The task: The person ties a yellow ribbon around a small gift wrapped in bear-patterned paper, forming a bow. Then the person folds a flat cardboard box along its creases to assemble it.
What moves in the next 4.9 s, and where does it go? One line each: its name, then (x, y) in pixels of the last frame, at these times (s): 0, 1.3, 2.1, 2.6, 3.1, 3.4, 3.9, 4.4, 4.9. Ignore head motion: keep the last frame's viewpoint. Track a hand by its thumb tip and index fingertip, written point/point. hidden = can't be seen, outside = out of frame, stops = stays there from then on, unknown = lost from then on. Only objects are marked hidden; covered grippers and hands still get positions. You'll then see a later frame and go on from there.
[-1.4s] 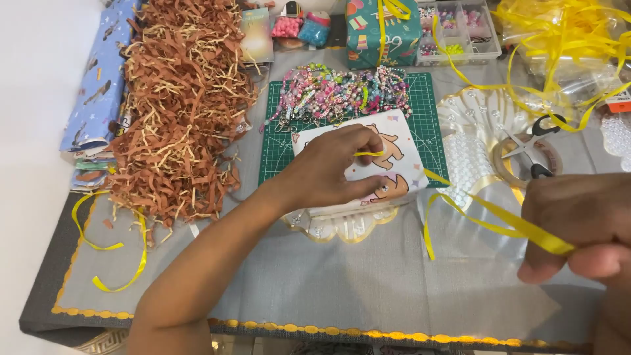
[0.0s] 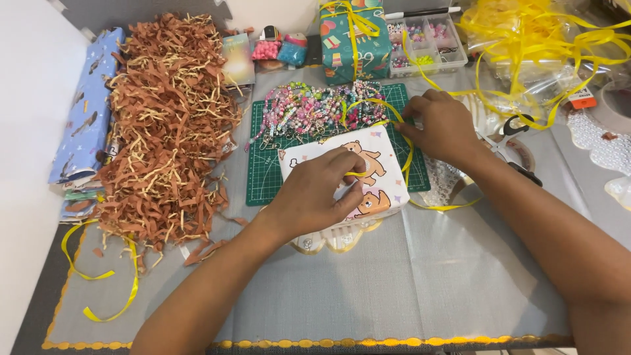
length of yellow ribbon: (406, 148) (420, 117) (407, 139) (406, 129) (323, 155) (308, 151) (305, 167) (309, 162) (304, 171)
left hand: (360, 187)/(363, 173) (321, 162)/(323, 167) (325, 175)/(328, 175) (322, 176)/(325, 176) (322, 166)/(325, 165) (317, 149)/(324, 151) (273, 129)/(273, 106) (300, 182)/(294, 184) (320, 258)/(303, 256)
right hand: (402, 125)/(407, 116) (459, 71)/(459, 76) (421, 125)/(435, 132) (417, 108)/(413, 119) (332, 152)/(324, 146) (322, 160)/(315, 159) (307, 160)/(306, 173) (317, 156)/(316, 161) (305, 152)/(327, 161)

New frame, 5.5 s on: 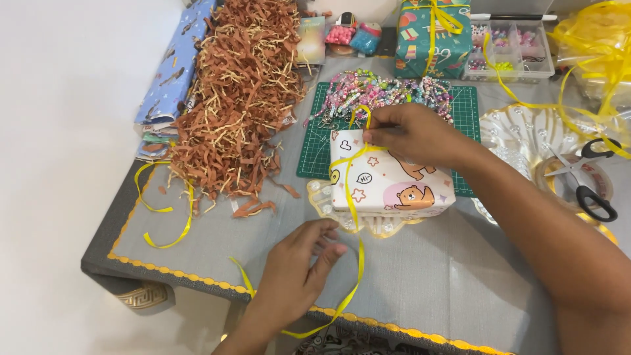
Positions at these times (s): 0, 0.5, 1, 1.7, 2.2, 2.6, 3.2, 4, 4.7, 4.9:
gift wrapped in white bear-patterned paper: (391, 171) (391, 171) (391, 171) (396, 173) (403, 173) (406, 176) (404, 177) (397, 180) (407, 177) (420, 177)
length of yellow ribbon: (360, 153) (357, 156) (361, 159) (372, 162) (381, 158) (385, 157) (394, 150) (374, 166) (382, 159) (397, 147)
left hand: (341, 246)/(336, 230) (368, 234)/(367, 232) (382, 240)/(368, 245) (393, 267)/(399, 272) (397, 257)/(394, 261) (388, 252)/(390, 255) (347, 220)/(349, 223) (358, 118)/(353, 115) (361, 145)/(352, 137) (420, 217)/(397, 176)
right hand: (365, 136)/(382, 145) (361, 135)/(377, 146) (362, 133)/(371, 143) (366, 127)/(377, 132) (380, 120)/(392, 124) (380, 118)/(385, 127) (388, 114)/(384, 123) (368, 135)/(370, 133) (386, 132)/(386, 130) (404, 121)/(409, 124)

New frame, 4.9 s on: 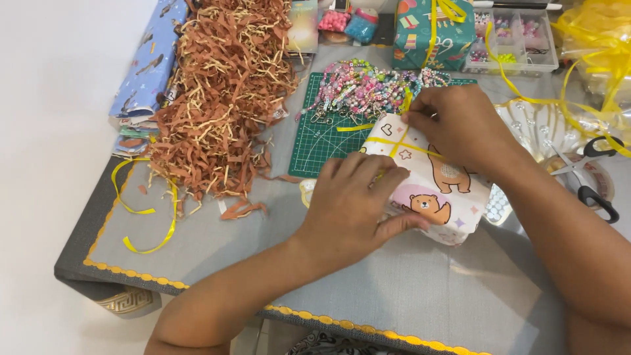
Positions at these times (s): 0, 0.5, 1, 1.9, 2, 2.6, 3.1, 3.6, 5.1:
gift wrapped in white bear-patterned paper: (424, 177) (403, 187) (363, 199) (356, 204) stops
length of yellow ribbon: (398, 144) (378, 151) (363, 165) (364, 168) (364, 165) (358, 158) (352, 159) (349, 165) (344, 161)
left hand: (428, 224)/(402, 178) (383, 205)/(371, 164) (359, 157)/(357, 155) (338, 168)/(358, 163) (350, 157)/(359, 159) (368, 148)/(368, 136) (368, 150)/(339, 115) (360, 145)/(333, 115) (334, 162)/(319, 168)
right hand: (407, 116)/(411, 119) (396, 123)/(406, 133) (374, 146)/(383, 148) (382, 160)/(374, 147) (380, 160)/(371, 146) (366, 161)/(360, 141) (360, 157)/(358, 140) (350, 166)/(370, 142) (354, 160)/(383, 145)

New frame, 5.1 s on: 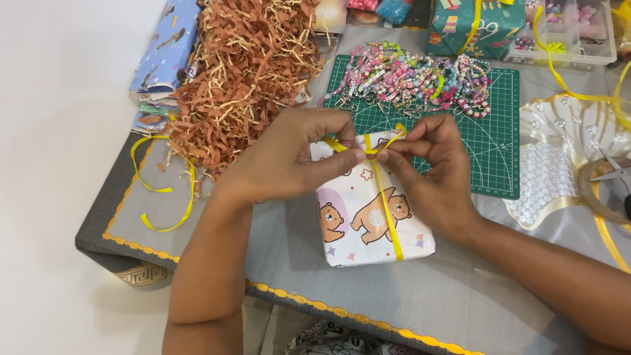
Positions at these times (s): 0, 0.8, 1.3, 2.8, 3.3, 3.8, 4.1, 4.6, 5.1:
gift wrapped in white bear-patterned paper: (373, 199) (373, 199) (373, 192) (382, 184) (387, 175) (381, 176) stops
length of yellow ribbon: (373, 154) (377, 151) (374, 149) (384, 140) (387, 134) stops
left hand: (363, 155)/(346, 160) (378, 156)/(362, 149) (352, 155)/(364, 143) (381, 133)/(386, 133) (385, 124)/(391, 127) (384, 125)/(391, 133) (377, 132)/(387, 130) (380, 131)/(383, 134) (385, 128)/(383, 131)
right hand: (381, 153)/(414, 139) (383, 153)/(415, 140) (385, 143)/(420, 132) (395, 146)/(392, 133) (407, 135)/(400, 131) (395, 144)/(399, 135) (395, 126)/(396, 136) (403, 126)/(409, 127) (397, 136)/(397, 133)

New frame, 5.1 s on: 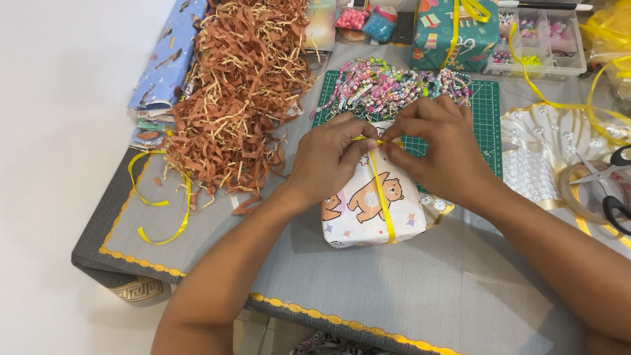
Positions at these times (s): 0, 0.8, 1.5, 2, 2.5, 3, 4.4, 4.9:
left hand: (372, 139)/(371, 142) (368, 139)/(377, 142) (373, 141)/(381, 146) (373, 145)/(375, 147) (375, 145)/(374, 149) (367, 140)/(368, 134) (362, 144)/(371, 135) (360, 147)/(368, 137)
right hand: (385, 146)/(385, 143) (372, 141)/(383, 142) (388, 140)/(386, 138) (421, 129)/(417, 142) (403, 159)/(405, 158) (388, 168)/(392, 171) (379, 137)/(375, 142) (383, 149)/(372, 137)

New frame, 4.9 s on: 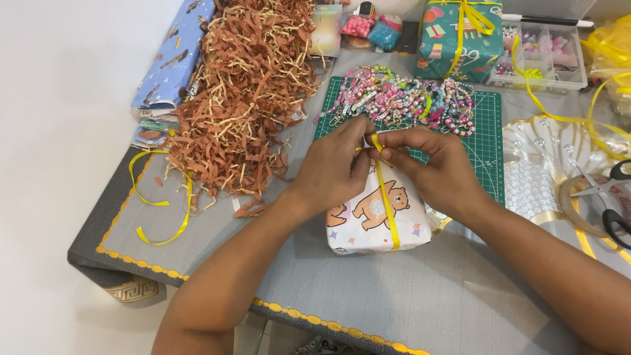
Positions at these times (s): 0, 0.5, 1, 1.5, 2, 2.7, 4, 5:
left hand: (363, 152)/(371, 142) (363, 152)/(373, 143) (363, 149)/(374, 139) (366, 150)/(369, 142) (386, 147)/(376, 142) (378, 135)/(372, 147) (350, 136)/(359, 124) (376, 166)/(377, 155)
right hand: (386, 155)/(375, 142) (385, 149)/(368, 143) (390, 151)/(392, 144) (384, 144)/(377, 142) (388, 146)/(393, 139) (383, 149)/(381, 143) (377, 146)/(378, 153) (379, 143)/(378, 148)

